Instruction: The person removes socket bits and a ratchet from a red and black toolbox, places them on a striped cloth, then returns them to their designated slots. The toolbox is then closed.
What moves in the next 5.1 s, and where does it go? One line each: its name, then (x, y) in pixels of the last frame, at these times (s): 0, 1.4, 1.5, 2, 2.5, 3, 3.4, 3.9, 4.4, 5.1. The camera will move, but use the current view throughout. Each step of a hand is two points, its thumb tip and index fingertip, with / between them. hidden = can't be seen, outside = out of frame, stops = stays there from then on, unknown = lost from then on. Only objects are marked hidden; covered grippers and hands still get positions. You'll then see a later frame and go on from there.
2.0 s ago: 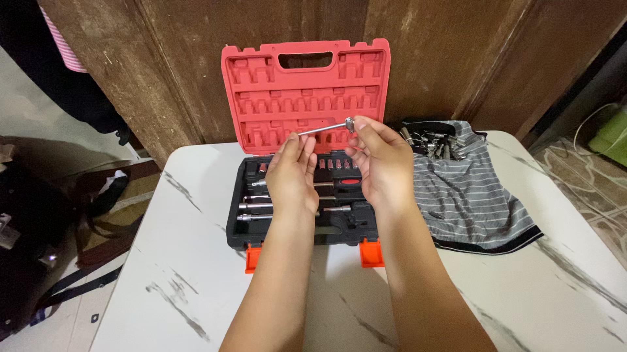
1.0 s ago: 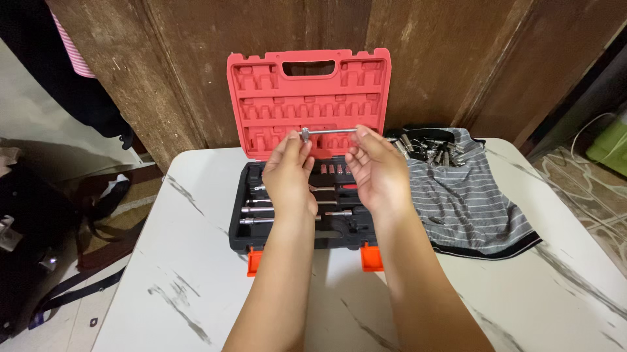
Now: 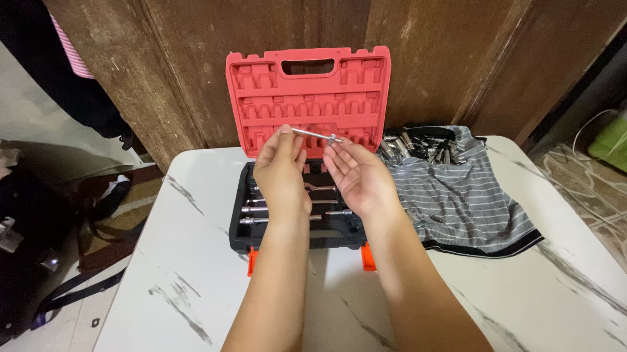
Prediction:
chrome sliding T-bar handle: (313, 134) (304, 147) (303, 148) (298, 147) (323, 154) (336, 162) (335, 162) (333, 163) (309, 166) (288, 172)
left hand: (284, 131)/(289, 129) (276, 137)/(279, 135) (273, 138)/(277, 136) (266, 141)/(267, 135) (291, 153)/(294, 146) (306, 158)/(309, 157) (304, 155)/(307, 159) (298, 152)/(305, 157) (260, 141)/(281, 159) (239, 143)/(261, 165)
right hand: (350, 141)/(341, 140) (330, 155)/(323, 151) (328, 156)/(322, 152) (329, 151)/(321, 147) (354, 150)/(347, 148) (366, 153)/(360, 157) (366, 153)/(360, 157) (364, 154)/(358, 157) (338, 159)/(333, 159) (319, 170)/(314, 168)

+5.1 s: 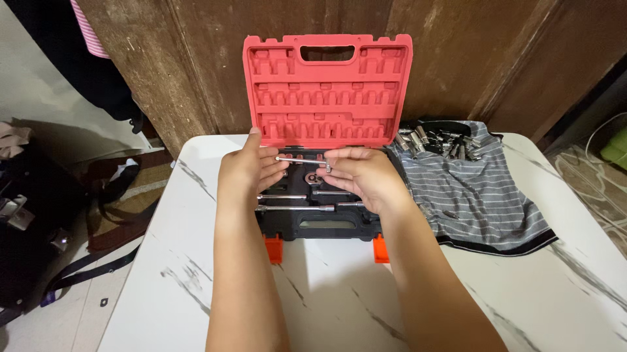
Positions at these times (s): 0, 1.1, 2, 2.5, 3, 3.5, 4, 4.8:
chrome sliding T-bar handle: (303, 160) (354, 162) (392, 185) (395, 197) (394, 198) (395, 198) (394, 199) hidden
left hand: (254, 128)/(275, 152) (315, 134)/(327, 159) (390, 165)/(387, 197) (395, 169)/(391, 201) (370, 155)/(374, 187) (351, 143)/(360, 170) (342, 140)/(358, 162) (264, 147)/(304, 128)
right hand: (334, 159)/(329, 157) (385, 154)/(380, 151) (397, 165)/(395, 159) (393, 170)/(392, 163) (390, 169)/(389, 164) (392, 166)/(391, 165) (390, 163)/(389, 162) (396, 121)/(363, 117)

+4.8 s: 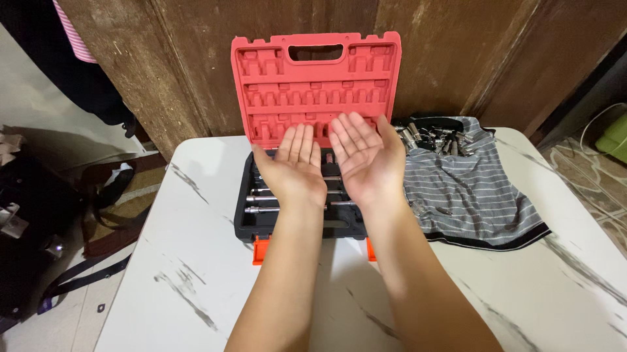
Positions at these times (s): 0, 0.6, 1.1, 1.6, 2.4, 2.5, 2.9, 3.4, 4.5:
small metal socket bit: (443, 210) (443, 210) (443, 210) hidden hidden hidden hidden (453, 206) (458, 204)
left hand: (252, 146)/(294, 126) (248, 152)/(290, 127) (265, 143)/(306, 115) (313, 148)/(350, 123) (391, 159)/(402, 151) (413, 162)/(406, 153) (433, 182)/(438, 174) (436, 201)/(438, 198) (439, 207)/(435, 201)
right hand: (384, 117)/(352, 114) (391, 126)/(354, 118) (403, 129)/(364, 118) (449, 141)/(409, 129) (485, 175)/(461, 163) (475, 178)/(459, 166) (448, 195)/(446, 187) (443, 211)/(442, 204) (450, 211)/(445, 203)

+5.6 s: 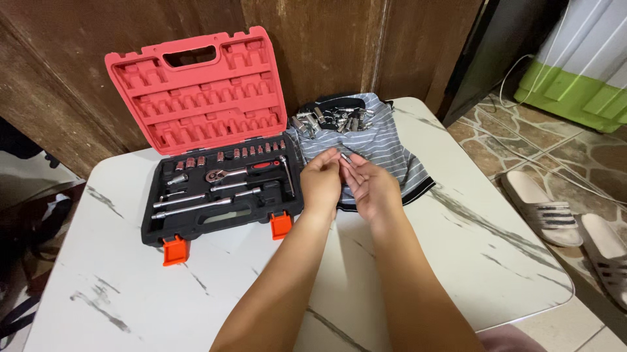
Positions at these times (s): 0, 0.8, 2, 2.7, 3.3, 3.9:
small metal socket bit: (345, 156) (349, 153) (337, 152) (339, 157) (322, 150) (251, 134)
left hand: (334, 160)/(335, 149) (335, 159)/(339, 148) (314, 143)/(330, 140) (312, 147)/(332, 145) (297, 137)/(315, 132) (223, 128)/(244, 117)
right hand: (360, 167)/(352, 158) (360, 160)/(355, 155) (347, 156)/(343, 150) (347, 160)/(344, 153) (327, 156)/(327, 139) (256, 142)/(254, 125)

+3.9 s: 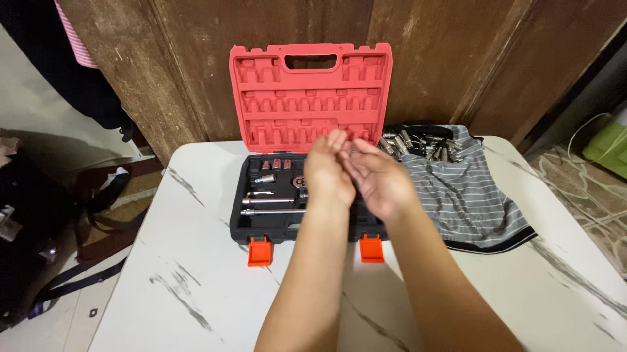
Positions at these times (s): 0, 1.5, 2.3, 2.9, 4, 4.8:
small metal socket bit: (351, 149) (335, 155) (342, 163) (315, 158) (308, 174) (320, 181)
left hand: (319, 137)/(339, 129) (255, 139)/(278, 132) (231, 150)/(251, 141) (253, 154)/(276, 143) (235, 170)/(257, 155) (202, 192)/(227, 173)
right hand: (357, 158)/(353, 140) (342, 159)/(339, 147) (348, 161)/(348, 153) (326, 161)/(323, 151) (315, 180)/(314, 168) (325, 179)/(326, 171)

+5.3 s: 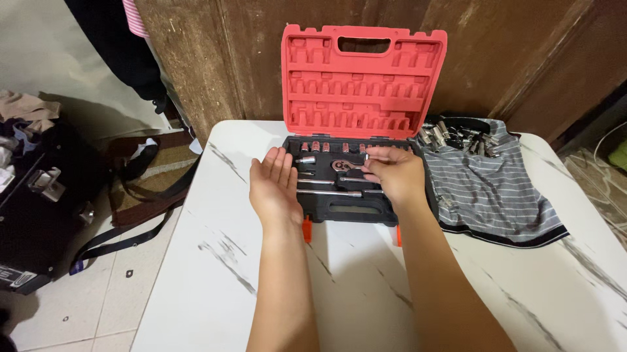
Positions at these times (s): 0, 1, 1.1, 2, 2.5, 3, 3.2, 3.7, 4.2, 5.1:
small metal socket bit: (366, 158) (314, 154) (311, 156) (301, 165) (301, 166) (316, 156) (341, 146) (301, 164) (302, 168) hidden
left hand: (253, 163)/(276, 148) (236, 172)/(254, 155) (235, 173)/(253, 155) (235, 173)/(255, 155) (236, 174)/(254, 156) (236, 175)/(255, 157) (236, 176)/(255, 156) (240, 171)/(261, 152) (238, 174)/(262, 154) (262, 170)/(295, 146)
right hand: (369, 163)/(368, 152) (318, 160)/(318, 150) (313, 160)/(312, 151) (306, 168)/(303, 162) (307, 171)/(303, 165) (321, 158)/(320, 152) (345, 149)/(344, 144) (306, 170)/(306, 162) (308, 173)/(306, 166) (367, 160)/(335, 151)

